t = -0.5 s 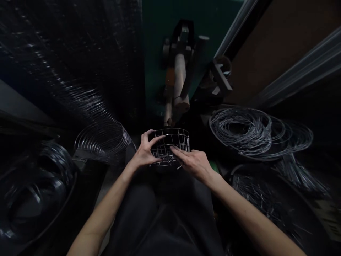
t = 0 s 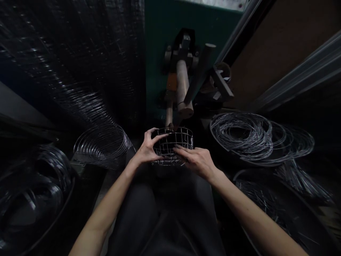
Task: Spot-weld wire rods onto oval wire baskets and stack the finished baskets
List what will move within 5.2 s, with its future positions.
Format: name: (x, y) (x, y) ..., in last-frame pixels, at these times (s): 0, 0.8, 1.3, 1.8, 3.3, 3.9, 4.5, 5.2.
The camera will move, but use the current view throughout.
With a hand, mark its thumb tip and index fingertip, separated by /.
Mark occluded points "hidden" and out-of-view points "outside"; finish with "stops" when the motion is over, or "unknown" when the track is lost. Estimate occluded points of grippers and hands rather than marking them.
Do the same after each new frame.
oval wire basket: (172, 146) (170, 143) (170, 139) (167, 136) (172, 165) (173, 166) (175, 164) (178, 161)
left hand: (167, 159)/(166, 135) (166, 147)/(165, 125) (165, 137)/(163, 117) (157, 145)/(140, 121) (161, 157)/(167, 147) (147, 161)/(152, 145) (150, 160)/(153, 144) (175, 174)/(182, 151)
right hand: (179, 154)/(172, 149) (178, 140)/(175, 137) (177, 129)/(179, 130) (200, 183)/(196, 185) (183, 175)/(179, 168) (189, 178)/(185, 174) (192, 180)/(187, 175) (188, 174)/(182, 168)

